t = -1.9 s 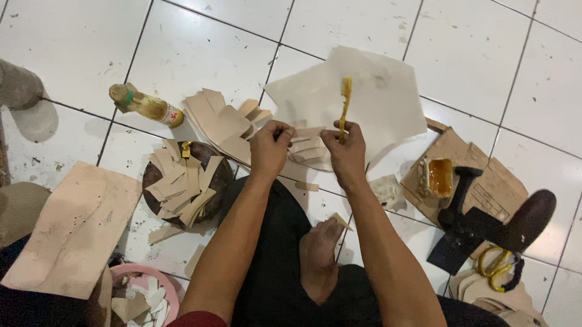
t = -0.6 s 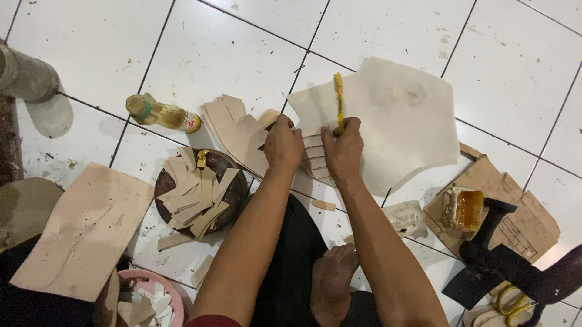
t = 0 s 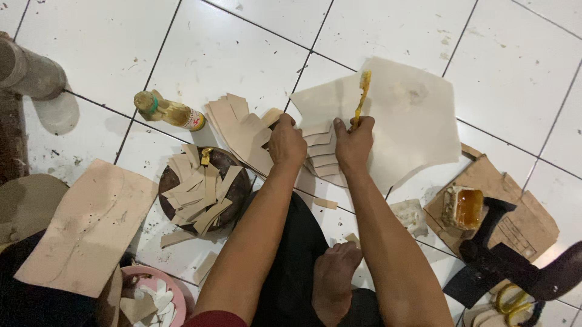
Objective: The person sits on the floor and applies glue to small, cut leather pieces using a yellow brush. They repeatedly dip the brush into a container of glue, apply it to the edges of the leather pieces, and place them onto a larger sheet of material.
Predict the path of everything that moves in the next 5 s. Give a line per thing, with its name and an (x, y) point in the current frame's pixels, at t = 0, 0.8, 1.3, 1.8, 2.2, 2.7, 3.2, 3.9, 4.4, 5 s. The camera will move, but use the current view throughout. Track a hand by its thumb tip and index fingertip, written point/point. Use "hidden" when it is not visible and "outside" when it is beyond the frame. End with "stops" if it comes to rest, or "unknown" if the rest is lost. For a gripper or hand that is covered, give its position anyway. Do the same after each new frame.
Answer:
yellow glue brush: (361, 100) (419, 244) (431, 250) (470, 244) (473, 229) (462, 260) (420, 242) (392, 231) (410, 230) (406, 226)
small beige leather strip: hidden hidden hidden hidden (204, 187) (325, 198) (384, 220) stops
left hand: (297, 130)/(293, 126) (345, 152)/(331, 133) (293, 172)/(288, 164) (210, 198)/(201, 188) (203, 198)/(196, 191) (316, 212)/(317, 197) (378, 221)/(381, 215) (369, 215)/(369, 210) stops
right hand: (340, 119)/(354, 122) (417, 269)/(415, 266) (423, 272)/(420, 270) (469, 264)/(473, 256) (473, 247)/(473, 240) (467, 292)/(467, 282) (424, 267)/(419, 257) (402, 251)/(399, 248) (414, 253)/(410, 253) (411, 247)/(408, 246)

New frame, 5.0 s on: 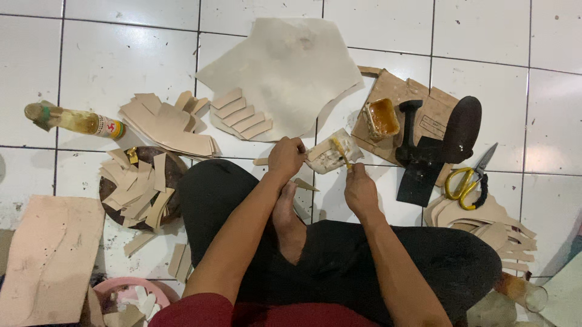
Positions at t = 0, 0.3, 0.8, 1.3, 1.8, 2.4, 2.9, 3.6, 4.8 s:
yellow glue brush: (343, 154) (323, 166) (322, 171) (320, 170) (324, 176) (340, 157) (362, 151) (337, 147) (315, 152)
left hand: (303, 156)/(303, 154) (303, 154)/(303, 155) (302, 156)/(303, 153) (303, 148)/(301, 146) (305, 153)/(300, 147) (305, 153)/(302, 149) (309, 158)/(306, 153) (309, 156)/(305, 154) (317, 163)/(314, 159)
right hand: (352, 170)/(352, 172) (338, 181)/(336, 183) (336, 184)/(335, 184) (335, 183)/(335, 185) (340, 188)/(339, 188) (352, 172)/(351, 174) (362, 168)/(364, 169) (336, 161)/(340, 162) (322, 165)/(327, 165)

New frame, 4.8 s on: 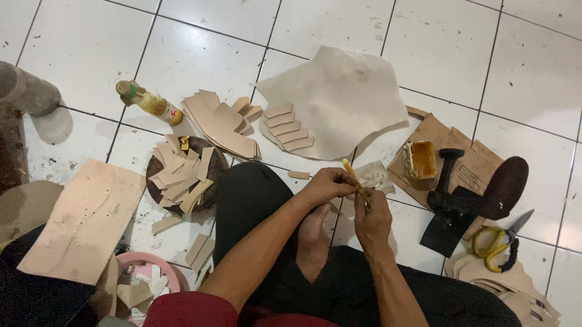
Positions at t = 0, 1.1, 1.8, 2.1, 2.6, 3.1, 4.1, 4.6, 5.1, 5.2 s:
yellow glue brush: (355, 179) (301, 74) (294, 78) (295, 77) (295, 78) (295, 72) (362, 163) (392, 195) (376, 195) (376, 197)
small beige leather strip: (351, 184) (284, 98) (281, 98) (281, 97) (280, 99) stops
left hand: (355, 190)/(352, 185) (271, 102)/(268, 91) (268, 101)/(262, 86) (268, 102)/(259, 87) (269, 102)/(262, 89) (269, 103)/(263, 92) (312, 113)/(294, 95) (299, 129)/(304, 117) (235, 199)/(236, 193) (224, 202)/(224, 196)
right hand: (359, 193)/(364, 194) (296, 93)/(301, 98) (294, 95)/(297, 99) (294, 94)/(298, 99) (294, 96)/(300, 100) (286, 93)/(306, 89) (356, 182)/(360, 191) (385, 214)/(386, 221) (374, 215)/(376, 220) (373, 216)/(376, 221)

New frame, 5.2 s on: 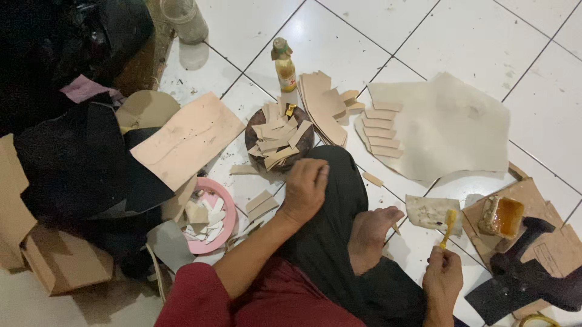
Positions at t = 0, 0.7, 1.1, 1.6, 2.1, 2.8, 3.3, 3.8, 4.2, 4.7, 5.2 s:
tan leather strip: (245, 170) (254, 175) (259, 178) (258, 170) hidden hidden hidden hidden hidden (256, 185) (256, 185)
left hand: (325, 168)/(325, 164) (248, 175)/(249, 168) (257, 182)/(255, 182) (262, 171)/(261, 163) (296, 145)/(292, 133) (285, 125)/(283, 124) (272, 165)/(278, 153) (280, 163)/(285, 153) (323, 141)/(328, 129) (371, 167)/(381, 141) (381, 143)/(377, 123)

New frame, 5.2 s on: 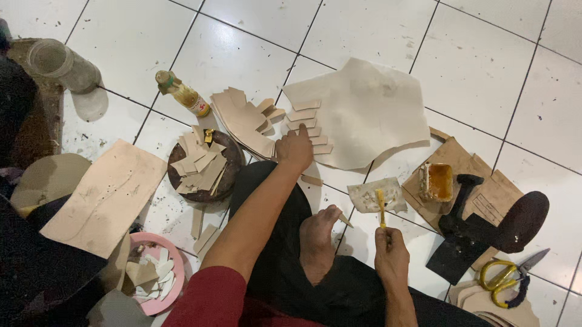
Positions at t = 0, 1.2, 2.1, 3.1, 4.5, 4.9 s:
left hand: (309, 144)/(301, 125) (183, 171)/(183, 165) (204, 168)/(198, 165) (212, 186)/(211, 176) (206, 180)/(204, 171) (222, 180)/(216, 173)

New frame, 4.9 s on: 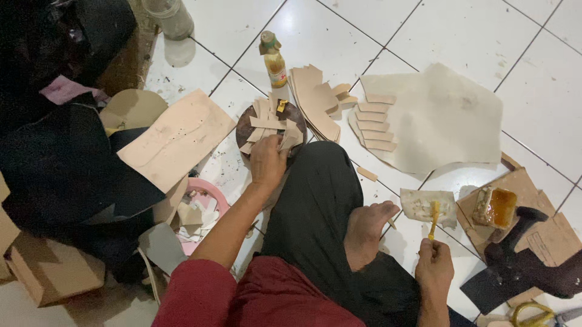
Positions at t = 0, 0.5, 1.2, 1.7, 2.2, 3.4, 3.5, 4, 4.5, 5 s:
yellow glue brush: (434, 222) (434, 222) (435, 222) (443, 227) (447, 231) (440, 224) (438, 223) (454, 227) (478, 243) outside
left hand: (285, 148)/(281, 140) (256, 121)/(253, 106) (245, 172)/(240, 168) (248, 181)/(243, 176) (249, 203)/(248, 196) (311, 164)/(311, 156) (346, 156)/(343, 147) (381, 152)/(373, 144) (360, 164)/(356, 146) (289, 215)/(298, 199)
right hand: (427, 241)/(428, 245) (428, 241)/(427, 245) (428, 241)/(428, 245) (435, 247)/(436, 251) (438, 254)/(438, 258) (432, 244)/(432, 248) (433, 243)/(430, 246) (446, 244)/(444, 246) (465, 264)/(461, 263) outside

